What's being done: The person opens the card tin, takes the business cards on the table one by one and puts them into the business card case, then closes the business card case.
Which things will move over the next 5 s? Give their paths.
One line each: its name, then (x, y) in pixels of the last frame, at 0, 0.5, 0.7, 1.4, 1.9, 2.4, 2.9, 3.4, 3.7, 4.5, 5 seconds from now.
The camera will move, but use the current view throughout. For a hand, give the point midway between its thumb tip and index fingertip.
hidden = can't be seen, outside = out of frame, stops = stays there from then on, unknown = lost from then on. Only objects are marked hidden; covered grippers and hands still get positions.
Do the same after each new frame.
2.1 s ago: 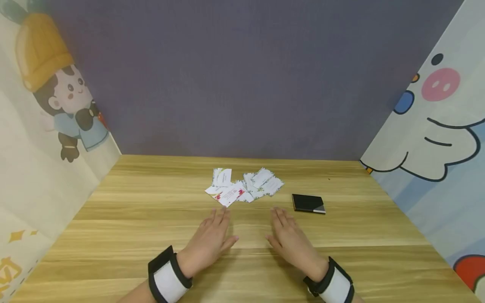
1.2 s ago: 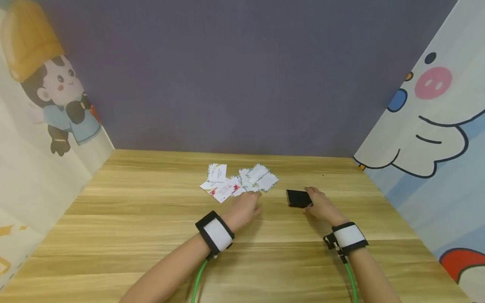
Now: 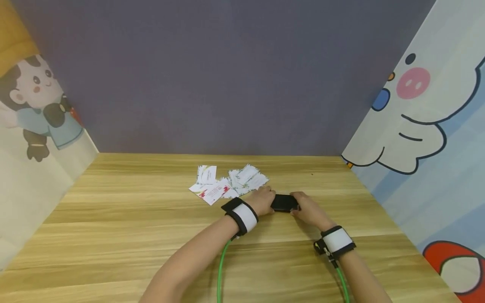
black and silver business card case: (284, 203) (264, 218) (254, 225) (234, 240) (235, 239) (234, 239) (234, 237) (233, 232) stops
left hand: (276, 206) (255, 223) (244, 229) (223, 245) (222, 247) (220, 246) (221, 228) (223, 209) (223, 215) (222, 234) (222, 234)
right hand: (294, 203) (274, 220) (264, 226) (245, 241) (247, 239) (246, 239) (247, 234) (248, 231) (247, 231) (245, 221) (230, 191)

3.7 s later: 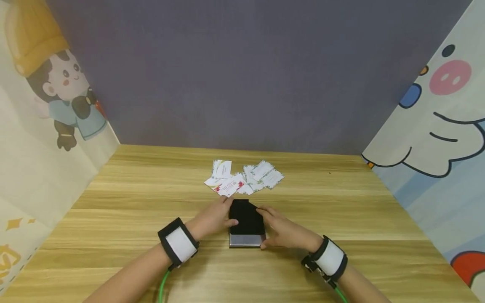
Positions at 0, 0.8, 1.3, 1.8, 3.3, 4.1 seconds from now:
business card with red flowers: (230, 185) (230, 185) (230, 185) (229, 187) (246, 195) (247, 218)
left hand: (237, 211) (235, 229) (236, 230) unknown
right hand: (260, 228) (259, 218) (244, 187) (234, 185) (255, 190) (254, 211)

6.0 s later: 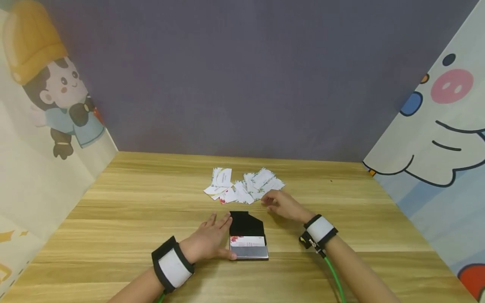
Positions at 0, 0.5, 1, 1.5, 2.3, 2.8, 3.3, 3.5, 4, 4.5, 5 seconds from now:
black and silver business card case: (248, 236) hidden hidden hidden (248, 236) (247, 236) (248, 235) (248, 238) (249, 246) (249, 249) hidden
business card with leafy border: (273, 186) (272, 188) (272, 188) (272, 188) (276, 188) (273, 193) (258, 207) (253, 214) (247, 225) (247, 236) (248, 240)
right hand: (267, 206) (276, 187) (276, 186) (277, 188) (277, 186) (276, 187) (261, 200) (256, 207) (250, 219) (250, 231) (249, 239)

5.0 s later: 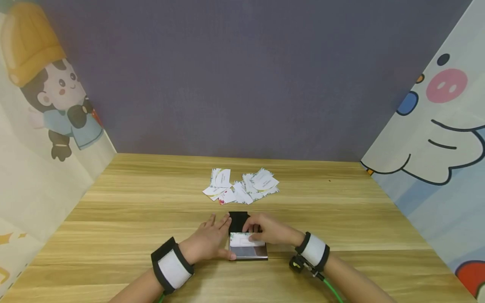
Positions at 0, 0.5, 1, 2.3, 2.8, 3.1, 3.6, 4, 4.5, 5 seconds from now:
business card with yellow stripe: (267, 183) (267, 183) (267, 183) (264, 185) (263, 184) (264, 184) (268, 186) (270, 188) (264, 195) (252, 211)
right hand: (248, 239) (248, 242) (249, 230) (271, 185) (270, 185) (269, 185) (270, 187) (272, 183) (267, 190) (255, 204)

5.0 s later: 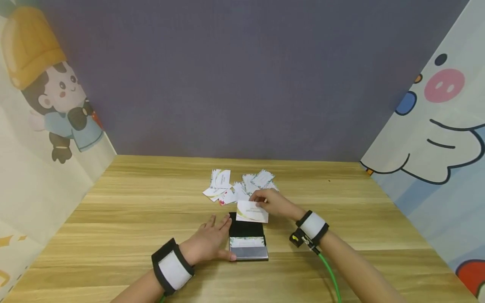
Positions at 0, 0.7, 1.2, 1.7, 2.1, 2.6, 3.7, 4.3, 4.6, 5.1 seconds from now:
black and silver business card case: (248, 237) (248, 238) (249, 249) (248, 248) hidden hidden hidden hidden (248, 237) hidden
business card with yellow stripe: (252, 211) (248, 223) (247, 233) (247, 239) stops
right hand: (255, 205) (249, 217) (248, 227) (247, 236) (247, 242) (247, 242) (260, 192) (267, 181) stops

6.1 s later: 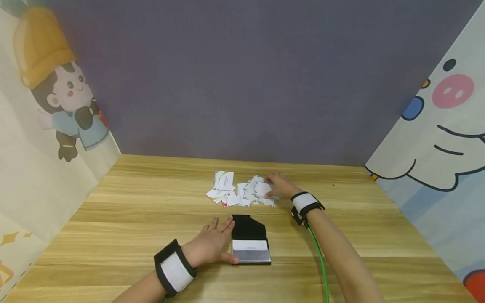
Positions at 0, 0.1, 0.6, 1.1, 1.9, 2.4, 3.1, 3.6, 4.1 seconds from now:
black and silver business card case: hidden hidden hidden (250, 239) (251, 239) (251, 249) (251, 251) (250, 242) hidden
business card with green sprigs: (263, 189) (263, 190) (264, 193) (259, 201) (250, 222) (250, 229) (250, 240) (249, 244) (248, 245)
right hand: (266, 190) (266, 190) (266, 187) (261, 195) (250, 216) (250, 223) (249, 235) (249, 243) (250, 246)

